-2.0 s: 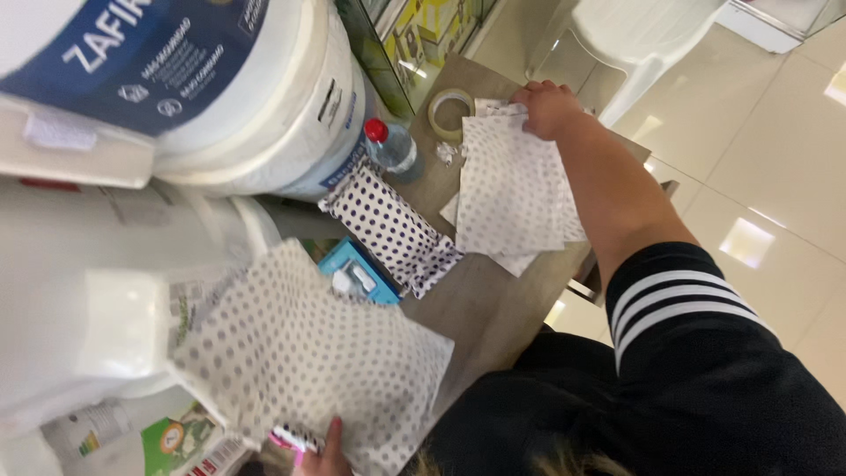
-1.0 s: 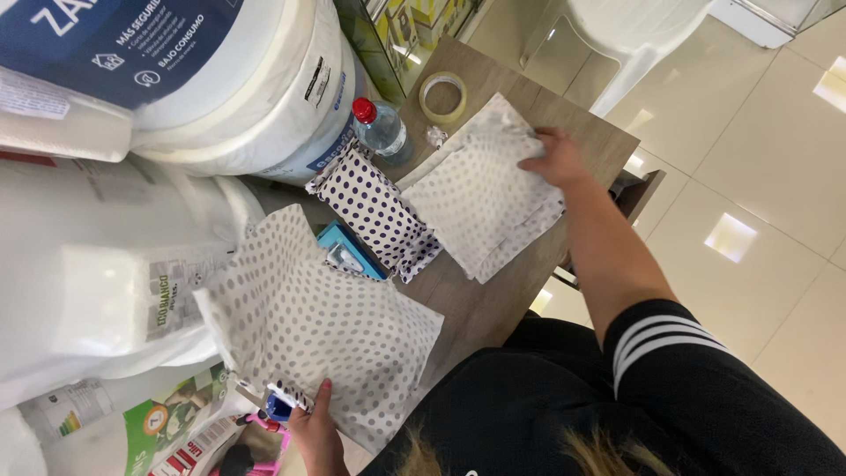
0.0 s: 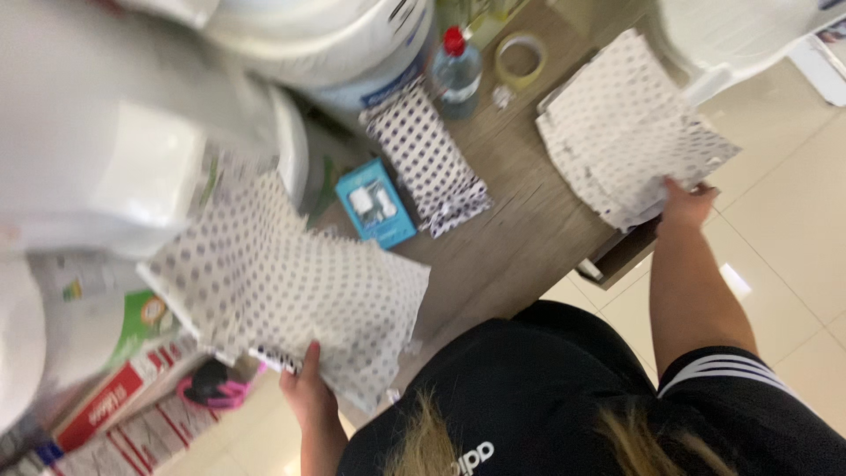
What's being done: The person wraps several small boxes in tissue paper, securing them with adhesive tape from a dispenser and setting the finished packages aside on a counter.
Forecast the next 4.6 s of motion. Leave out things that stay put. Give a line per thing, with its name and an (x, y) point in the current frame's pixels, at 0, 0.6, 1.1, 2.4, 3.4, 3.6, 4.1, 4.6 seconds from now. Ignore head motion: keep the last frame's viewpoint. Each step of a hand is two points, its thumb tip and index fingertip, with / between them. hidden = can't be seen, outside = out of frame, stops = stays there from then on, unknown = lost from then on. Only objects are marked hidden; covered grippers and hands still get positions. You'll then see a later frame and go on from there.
polka-dot tissue paper sheet: (293, 294) (308, 340) (303, 366) (318, 290) (343, 317) (370, 308) (431, 216) (434, 229)
polka-dot wrapped package: (426, 156) (422, 153) (432, 166) (431, 146) (483, 108) stops
small light-blue box: (375, 205) (375, 205) (375, 205) (375, 205) (379, 192) (417, 187) (435, 266) (443, 272)
left hand: (314, 347)/(306, 340) (333, 397)/(326, 384) (331, 420)/(321, 412) (342, 344)/(333, 337) (351, 364)/(348, 361) (363, 352)/(353, 345) (425, 299)/(415, 289) (409, 313)/(406, 312)
right hand: (666, 173)/(695, 180) (414, 213)/(417, 152) (438, 131)/(489, 74) (427, 187)/(431, 137) (381, 251)/(365, 205) (424, 240)/(431, 182) (482, 301)/(449, 249) (490, 296)/(449, 259)

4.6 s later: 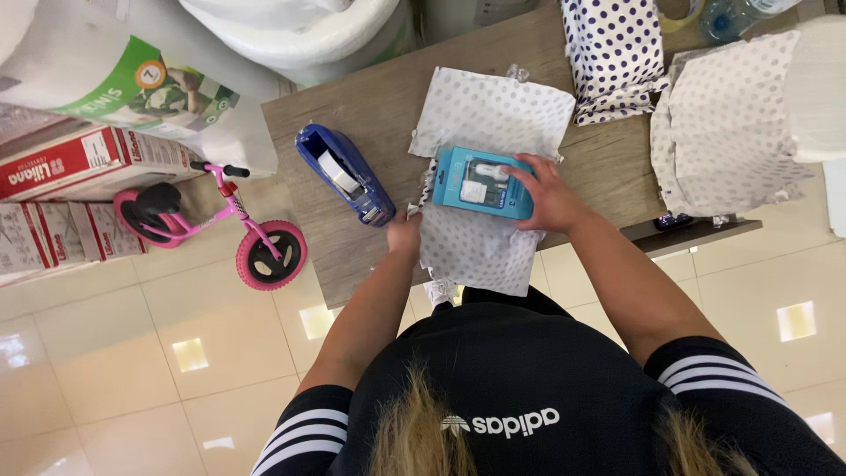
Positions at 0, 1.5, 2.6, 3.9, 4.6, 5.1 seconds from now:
polka-dot tissue paper sheet: (489, 143) (483, 151) (479, 159) (470, 165) (479, 170) (470, 169)
left hand: (423, 212)/(417, 213) (413, 246)/(419, 239) (424, 192)/(421, 205) (457, 211)/(475, 178) (476, 208)/(485, 172) (450, 222)/(463, 189)
right hand: (519, 226)/(504, 168) (515, 274)/(506, 255) (550, 160)/(553, 165) (508, 164)/(516, 163) (516, 197)/(500, 179) (484, 199)/(487, 189)

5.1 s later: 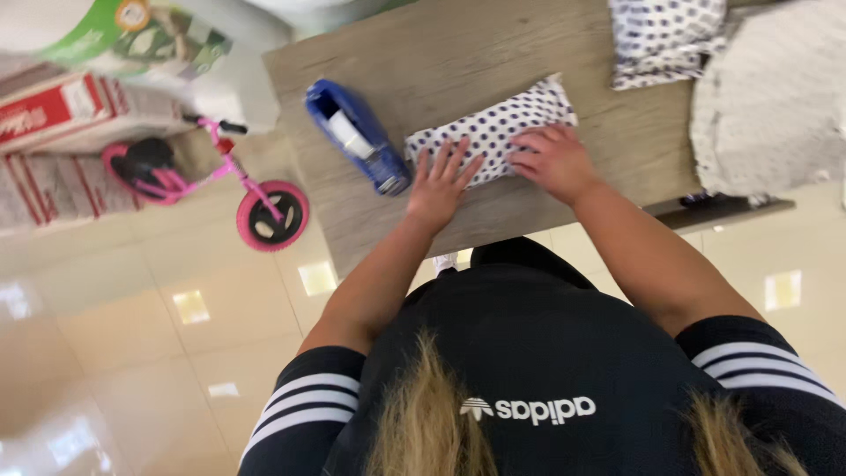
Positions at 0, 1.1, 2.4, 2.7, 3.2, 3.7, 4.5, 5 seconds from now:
polka-dot tissue paper sheet: (492, 135) (471, 115) (462, 115) (464, 114) (462, 115) (460, 115) (471, 107) (474, 108)
left hand: (466, 192)/(484, 156) (457, 213)/(468, 201) (462, 195)/(455, 195) (461, 201)/(448, 196) (468, 192)/(457, 193) (468, 202)/(455, 181) (467, 189)/(437, 181) (464, 192)/(457, 179)
right hand: (507, 169)/(510, 158) (493, 200)/(497, 192) (489, 193)/(492, 188) (488, 181)/(497, 179) (490, 196)/(489, 185) (484, 187)/(490, 181) (483, 181)/(487, 177) (476, 184)/(483, 179)

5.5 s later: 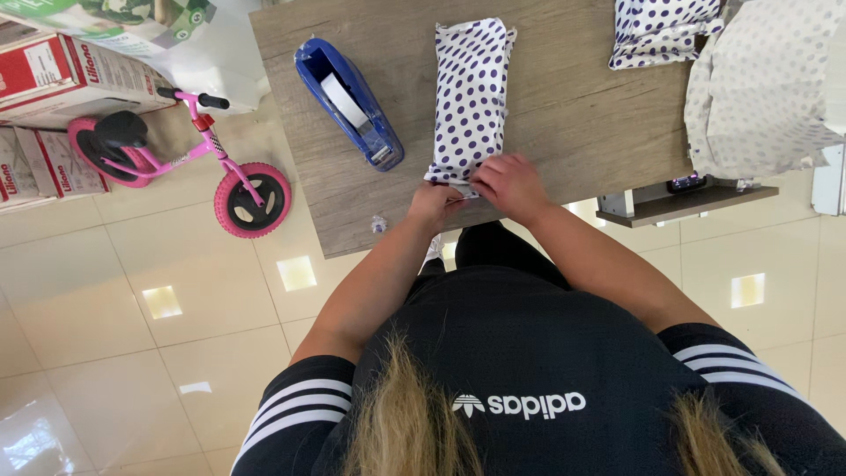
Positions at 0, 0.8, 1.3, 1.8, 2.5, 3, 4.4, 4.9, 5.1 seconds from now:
polka-dot tissue paper sheet: (471, 103) (473, 107) (477, 106) (478, 107) (479, 88) (486, 84) stops
piece of clear tape: hidden hidden hidden hidden hidden (369, 134) (494, 163) (474, 157) (475, 156)
left hand: (464, 191)/(458, 180) (457, 186)/(459, 184) (463, 189)/(460, 183) (459, 186)/(460, 181) (459, 191)/(472, 177) (463, 197)/(454, 171) (463, 196)/(470, 155) stops
right hand: (470, 183)/(476, 179) (486, 187)/(489, 177) (481, 186)/(489, 183) (489, 186)/(496, 181) (449, 152)/(457, 148) (375, 138)/(382, 146) (487, 166)/(492, 159) (475, 159)/(481, 156) (475, 157)/(480, 154)

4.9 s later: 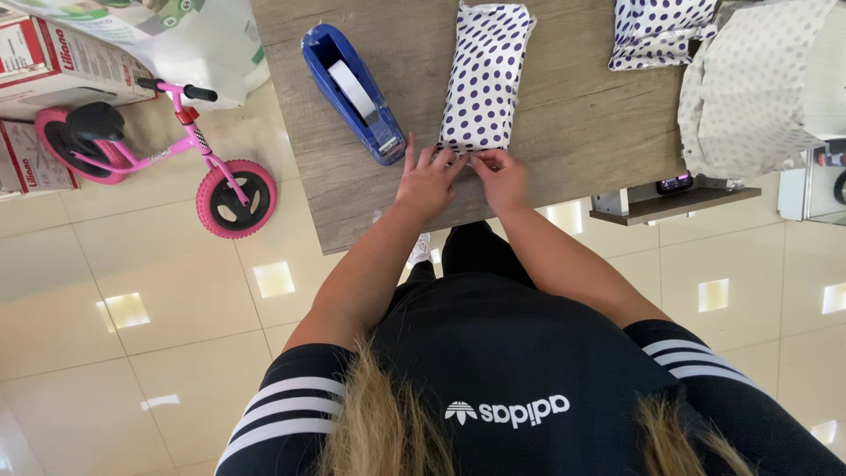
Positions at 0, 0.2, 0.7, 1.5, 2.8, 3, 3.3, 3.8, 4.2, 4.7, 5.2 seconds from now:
polka-dot tissue paper sheet: (485, 79) (483, 80) (476, 78) (459, 82) (492, 131) (491, 130) (490, 123) (487, 118) (480, 113) (477, 120) (473, 121)
left hand: (450, 190)/(465, 156) (451, 191)/(466, 156) (453, 194)/(469, 155) (497, 207)/(489, 186) (462, 206)/(464, 199) (465, 210)/(466, 196) (461, 194)/(451, 185) (456, 188)/(461, 180) (461, 198)/(474, 188) (463, 195)/(467, 193) (464, 209)/(478, 195)
right hand: (472, 157)/(477, 155) (472, 156)/(476, 153) (473, 156)/(487, 155) (460, 142)/(485, 82) (498, 206)/(504, 199) (500, 207)/(516, 198) (502, 198)/(522, 187) (499, 194)/(493, 189) (486, 193)/(491, 189) (486, 189)/(489, 185) (478, 199)/(485, 197)

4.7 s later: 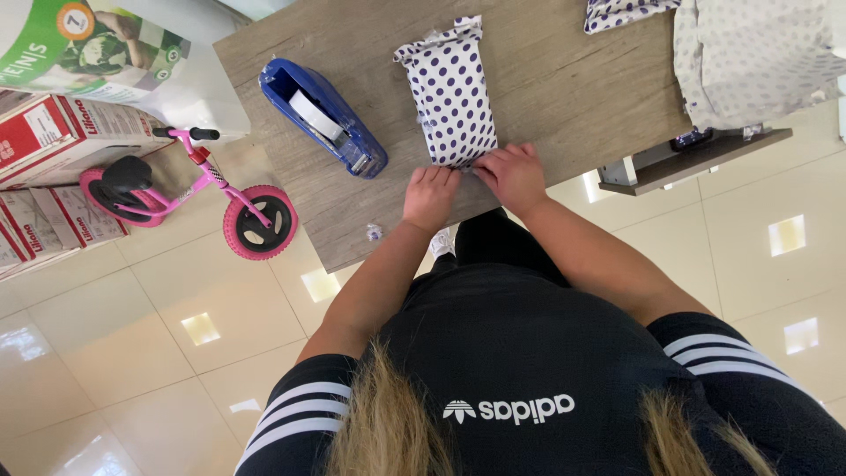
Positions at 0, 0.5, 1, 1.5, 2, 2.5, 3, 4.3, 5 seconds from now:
polka-dot tissue paper sheet: (451, 98) (444, 100) (441, 99) (449, 98) (440, 93) (414, 89) (417, 95) (422, 81) (416, 82)
piece of clear tape: hidden hidden hidden hidden hidden hidden (348, 147) (479, 154) (457, 143)
left hand: (451, 179)/(455, 176) (451, 195)/(462, 177) (454, 190)/(459, 165) (444, 180)/(437, 182) (443, 168)/(429, 171) (448, 156)/(420, 154) (420, 149)/(391, 152) (450, 156)/(421, 152) (448, 154)/(420, 152)
right hand: (473, 169)/(476, 164) (465, 181)/(472, 178) (465, 176)/(470, 172) (467, 173)/(484, 164) (460, 161)/(489, 149) (449, 142)/(462, 127) (355, 153)/(358, 151) (478, 156)/(481, 149) (458, 150)/(461, 125)

